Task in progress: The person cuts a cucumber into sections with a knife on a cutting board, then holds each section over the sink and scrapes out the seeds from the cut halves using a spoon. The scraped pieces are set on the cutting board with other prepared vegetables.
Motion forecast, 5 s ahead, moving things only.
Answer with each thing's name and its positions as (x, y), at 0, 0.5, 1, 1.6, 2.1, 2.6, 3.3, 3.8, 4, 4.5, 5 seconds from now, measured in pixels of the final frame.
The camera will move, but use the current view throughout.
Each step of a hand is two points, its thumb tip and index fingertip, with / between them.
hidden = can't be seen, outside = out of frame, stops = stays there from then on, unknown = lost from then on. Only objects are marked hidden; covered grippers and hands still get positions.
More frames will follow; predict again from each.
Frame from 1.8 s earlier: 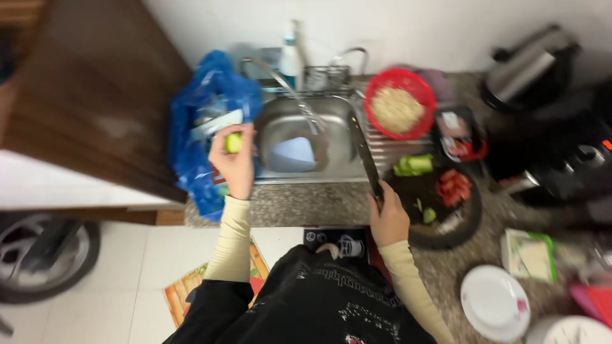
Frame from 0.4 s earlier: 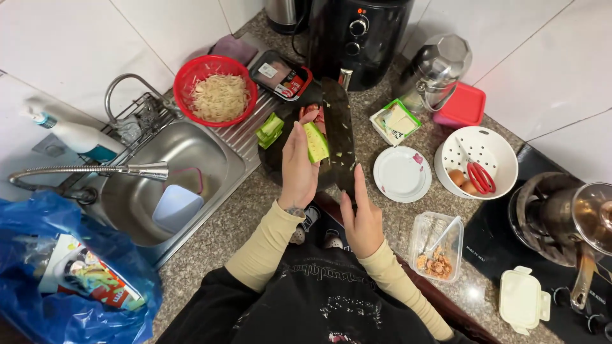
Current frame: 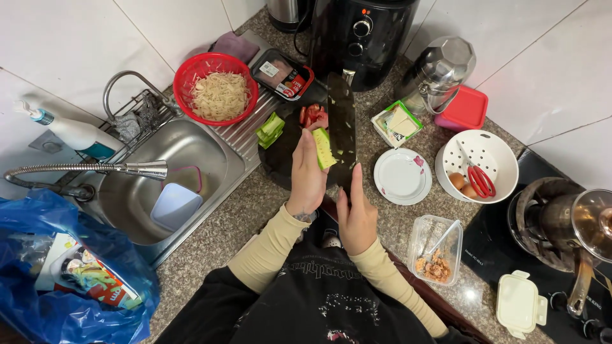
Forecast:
large knife with wooden handle: (342, 134) (333, 132) (325, 132) (301, 158) (293, 162) (296, 160) (290, 156) (300, 146) (309, 139) (333, 140) (334, 144)
peeled cucumber half-section: (324, 148) (320, 152) (315, 152) (302, 146) (301, 148) (309, 152) (309, 154) (314, 152) (304, 146) (315, 149) (320, 153)
left hand: (302, 132)/(327, 125) (302, 134)/(327, 128) (298, 132)/(325, 133) (270, 128)/(300, 125) (274, 125)/(301, 131) (294, 142)/(305, 132) (300, 150)/(305, 130) (297, 144)/(310, 124) (286, 139)/(307, 124) (296, 137)/(317, 120) (307, 136)/(326, 142)
right hand: (342, 192)/(360, 164) (336, 190)/(353, 158) (331, 190)/(346, 155) (331, 209)/(326, 186) (332, 221)/(321, 195) (328, 214)/(319, 191) (324, 214)/(314, 189) (325, 202)/(320, 173) (333, 201)/(334, 174) (348, 198)/(355, 165) (345, 199)/(354, 162)

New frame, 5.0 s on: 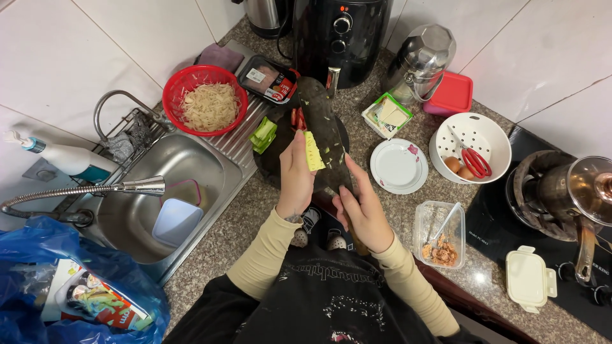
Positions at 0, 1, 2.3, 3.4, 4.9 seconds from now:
large knife with wooden handle: (325, 141) (286, 141) (215, 172) (335, 131) (335, 115)
peeled cucumber half-section: (313, 151) (262, 155) (162, 201) (316, 136) (321, 150)
left hand: (298, 136)/(317, 140) (242, 144)/(264, 137) (128, 199)/(153, 180) (297, 121)/(319, 115) (304, 136)/(326, 133)
right hand: (342, 194)/(347, 157) (303, 170)/(300, 140) (250, 212)/(239, 171) (350, 187)/(358, 155) (340, 180)/(358, 146)

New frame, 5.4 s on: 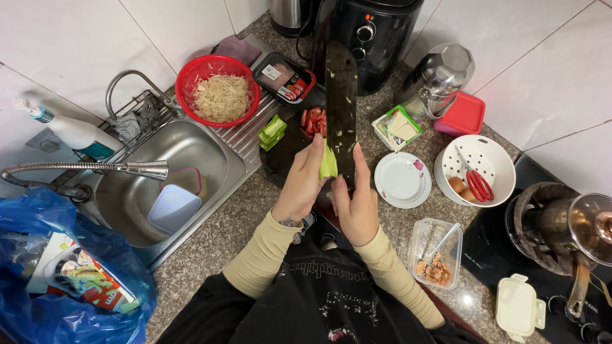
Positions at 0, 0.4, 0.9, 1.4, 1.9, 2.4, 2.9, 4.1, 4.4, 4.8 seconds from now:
large knife with wooden handle: (341, 115) (344, 120) (348, 120) (335, 134) (334, 133) (335, 135) (336, 132) (278, 141) (225, 168) (245, 168)
peeled cucumber half-section: (328, 160) (330, 163) (326, 154) (324, 153) (326, 156) (324, 156) (325, 156) (242, 175) (165, 217) (7, 323)
left hand: (315, 138)/(337, 150) (320, 141)/(332, 160) (303, 134)/(333, 137) (300, 132)/(332, 129) (301, 134)/(338, 136) (304, 134)/(335, 139) (302, 133)/(333, 132) (281, 168)/(267, 160) (218, 191)/(203, 187) (26, 297)/(23, 303)
right hand: (340, 182)/(359, 147) (341, 181)/(362, 142) (350, 187)/(368, 149) (347, 199)/(359, 165) (346, 202)/(359, 167) (346, 200)/(358, 162) (347, 198)/(360, 161) (290, 175)/(292, 139) (247, 198)/(240, 161) (263, 195)/(255, 160)

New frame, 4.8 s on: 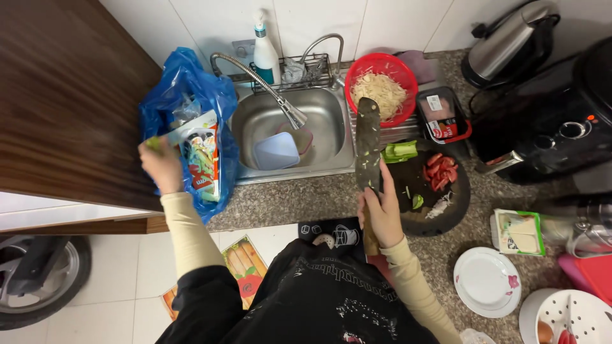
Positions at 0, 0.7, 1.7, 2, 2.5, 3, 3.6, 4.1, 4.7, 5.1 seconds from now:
large knife with wooden handle: (368, 161) (475, 220) (496, 255) (473, 234) (453, 208) (472, 204) (487, 199) (485, 195) (433, 201) (419, 204)
peeled cucumber half-section: (153, 144) (416, 146) (428, 150) (428, 150) (428, 150) (428, 150) (428, 150) (428, 150) hidden hidden
peeled cucumber half-section: (418, 202) (418, 202) (421, 204) (436, 194) (447, 189) (459, 200) (469, 209) (463, 218) (465, 194) (466, 191)
left hand: (165, 136)/(160, 139) (402, 151)/(398, 145) (412, 205)/(420, 202) (432, 182)/(441, 182) (431, 163)/(449, 170) (441, 175)/(464, 179) (456, 181)/(486, 202) (455, 188)/(478, 208) (430, 162)/(450, 176) (429, 157)/(452, 173)
right hand: (366, 192)/(380, 160) (451, 241)/(487, 227) (468, 275)/(507, 267) (445, 260)/(480, 247) (427, 249)/(460, 234) (438, 246)/(474, 234) (447, 244)/(485, 231) (447, 241)/(485, 227) (426, 262)/(442, 240) (418, 270)/(429, 246)

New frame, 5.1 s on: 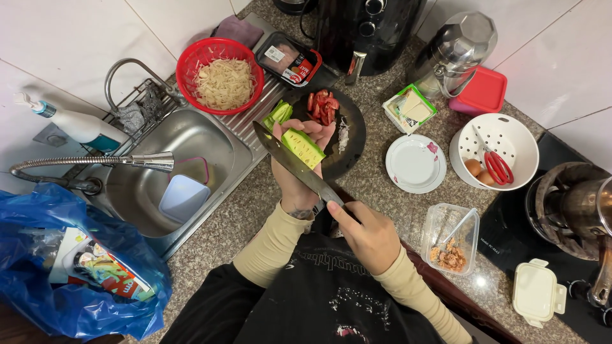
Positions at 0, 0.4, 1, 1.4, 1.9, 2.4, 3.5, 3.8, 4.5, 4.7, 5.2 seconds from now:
large knife with wooden handle: (301, 170) (301, 172) (299, 166) (294, 159) (346, 147) (331, 143) (336, 137) (335, 140) (337, 134) (330, 137) (322, 134)
peeled cucumber half-section: (303, 149) (301, 149) (307, 154) (305, 150) (292, 141) (305, 147) (322, 159) (320, 158) (324, 162) (312, 152) (310, 154)
left hand: (274, 128)/(300, 129) (270, 127)/(297, 128) (279, 141)/(304, 127) (274, 142)/(299, 120) (260, 120)/(289, 105) (282, 124)/(311, 113) (303, 128)/(342, 131) (303, 126)/(340, 130) (309, 131)/(334, 132) (296, 119)/(333, 123) (293, 118)/(325, 111)
right hand: (341, 222)/(330, 201) (344, 225)/(332, 203) (339, 221)/(325, 197) (331, 216)/(322, 193) (353, 209)/(366, 176) (349, 204)/(358, 169) (346, 202)/(359, 169) (347, 201)/(355, 167) (345, 192)/(356, 153) (341, 199)/(350, 157) (349, 202)/(353, 154)

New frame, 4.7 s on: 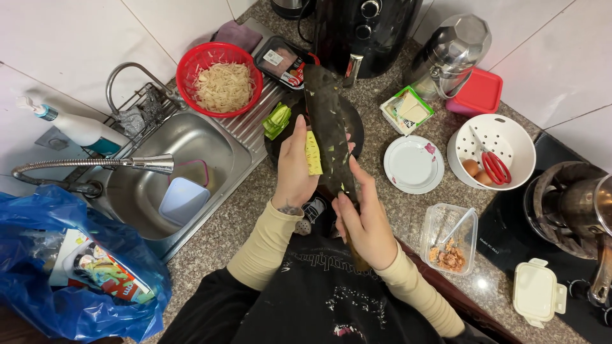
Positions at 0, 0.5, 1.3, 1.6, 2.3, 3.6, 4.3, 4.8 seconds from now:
large knife with wooden handle: (331, 139) (323, 135) (318, 134) (319, 137) (336, 137) (288, 160) (373, 167) (379, 182)
peeled cucumber half-section: (313, 153) (311, 155) (311, 158) (312, 162) (305, 145) (17, 320) (310, 148) (316, 143)
left hand: (297, 120)/(334, 124) (294, 120)/(325, 112) (291, 130)/(322, 127) (288, 129)/(322, 123) (292, 126)/(314, 119) (10, 306)/(20, 298) (306, 150)/(308, 143) (317, 141)/(312, 147)
right hand: (341, 200)/(350, 158) (349, 202)/(354, 155) (338, 199)/(347, 159) (339, 201)/(344, 158) (336, 166)/(346, 132) (300, 184)/(298, 153) (372, 194)/(386, 166) (376, 204)/(388, 178)

